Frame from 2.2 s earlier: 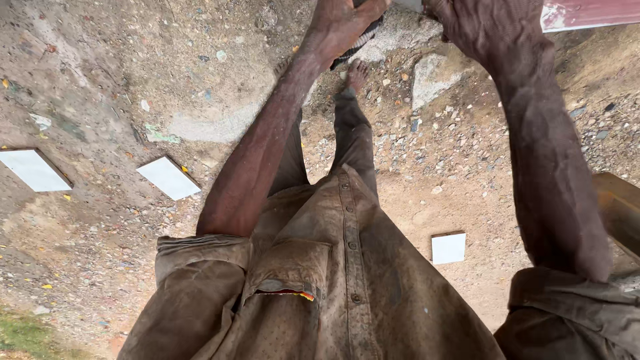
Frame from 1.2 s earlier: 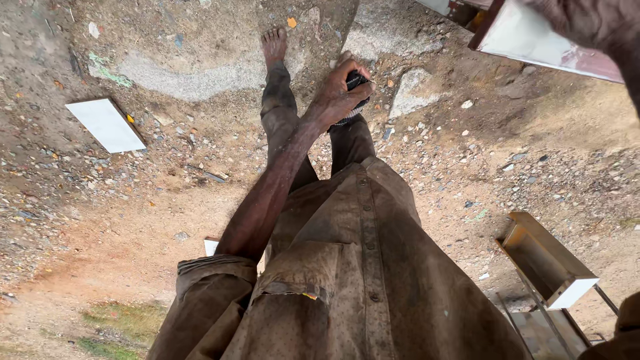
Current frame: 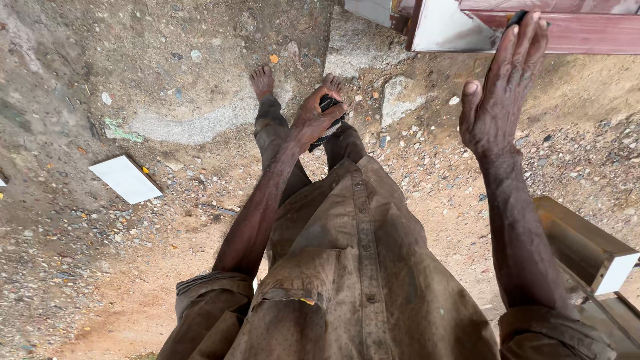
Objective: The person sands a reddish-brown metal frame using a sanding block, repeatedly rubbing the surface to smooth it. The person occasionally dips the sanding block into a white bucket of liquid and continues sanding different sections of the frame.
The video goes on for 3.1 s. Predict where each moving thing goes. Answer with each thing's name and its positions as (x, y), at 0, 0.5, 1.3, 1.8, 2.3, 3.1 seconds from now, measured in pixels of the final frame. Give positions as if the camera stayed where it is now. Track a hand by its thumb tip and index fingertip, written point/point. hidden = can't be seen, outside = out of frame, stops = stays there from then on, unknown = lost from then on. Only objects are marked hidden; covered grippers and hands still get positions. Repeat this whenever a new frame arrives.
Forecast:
dark grey sanding block: (517, 20) (515, 57) (445, 41) (408, 32) (445, 51) (419, 71)
black and white striped cloth: (328, 116) (312, 120) (301, 102) (290, 88) (384, 20) (387, 28)
left hand: (344, 108)/(338, 104) (331, 111)/(324, 104) (322, 100)/(317, 93) (314, 90)/(309, 78) (400, 49)/(399, 23) (381, 53)/(401, 43)
right hand: (478, 86)/(513, 43) (460, 60)/(518, 26) (470, 48)/(506, 48) (388, 29)/(441, 31) (414, 41)/(453, 58) (405, 49)/(426, 82)

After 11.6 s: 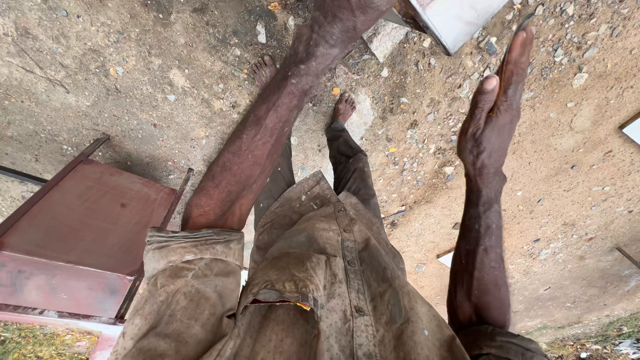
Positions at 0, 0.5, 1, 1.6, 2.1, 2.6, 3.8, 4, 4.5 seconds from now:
dark grey sanding block: (525, 24) (438, 134) (421, 143) (451, 83) outside outside outside outside (459, 15)
black and white striped cloth: hidden (457, 110) (399, 115) (332, 120) (334, 123) (339, 128) (324, 134) (314, 138) (317, 147)
right hand: (475, 88)/(498, 55) (440, 144)/(442, 129) (430, 150)/(427, 137) (519, 50)/outside (488, 10)/outside (497, 6)/outside (489, 44)/outside (463, 8)/outside (443, 31)/(488, 4)

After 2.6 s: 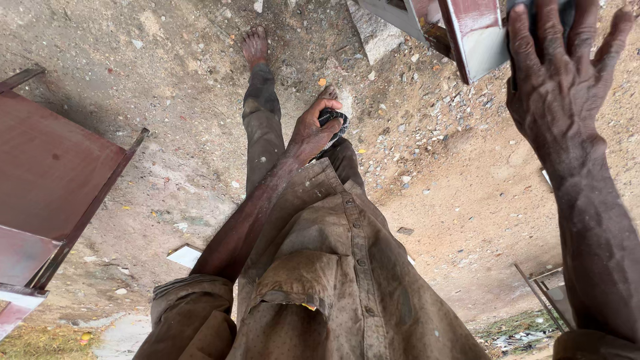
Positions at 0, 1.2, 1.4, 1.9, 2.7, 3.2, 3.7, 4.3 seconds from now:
dark grey sanding block: (538, 20) (507, 39) (498, 40) (466, 48) (421, 46) (424, 52) stops
black and white striped cloth: (332, 126) (315, 127) (305, 130) (306, 140) (307, 136) (311, 131) (316, 133) (320, 136)
left hand: (341, 123)/(340, 108) (324, 120)/(321, 109) (314, 122)/(312, 109) (318, 129)/(316, 117) (317, 131)/(316, 119) (322, 126)/(320, 113) (327, 126)/(325, 115) (331, 128)/(326, 117)
right hand: (511, 55)/outside (487, 83)/(509, 44) (473, 44)/(514, 14) (450, 60)/(491, 46) (399, 67)/(434, 47) (410, 60)/(455, 40) (436, 43)/(474, 22) (422, 58)/(467, 30)

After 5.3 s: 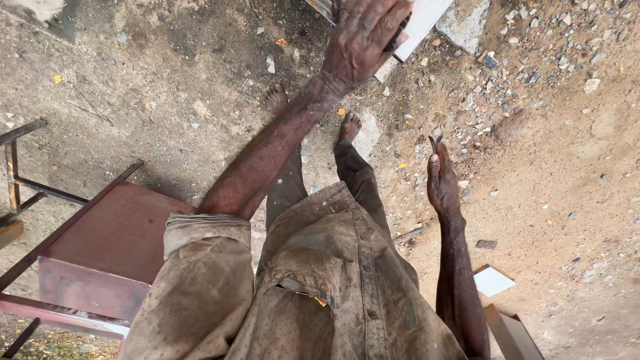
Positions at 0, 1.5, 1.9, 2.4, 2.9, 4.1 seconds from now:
dark grey sanding block: (435, 145) (413, 173) (428, 176) (437, 187) (441, 198) (632, 35)
black and white striped cloth: hidden (331, 104) (319, 59) (384, 49) (322, 111) outside
right hand: (433, 156)/(439, 143) (418, 180)/(411, 169) (437, 180)/(427, 172) (448, 179)/(435, 176) (453, 187)/(442, 183) outside/(634, 28)

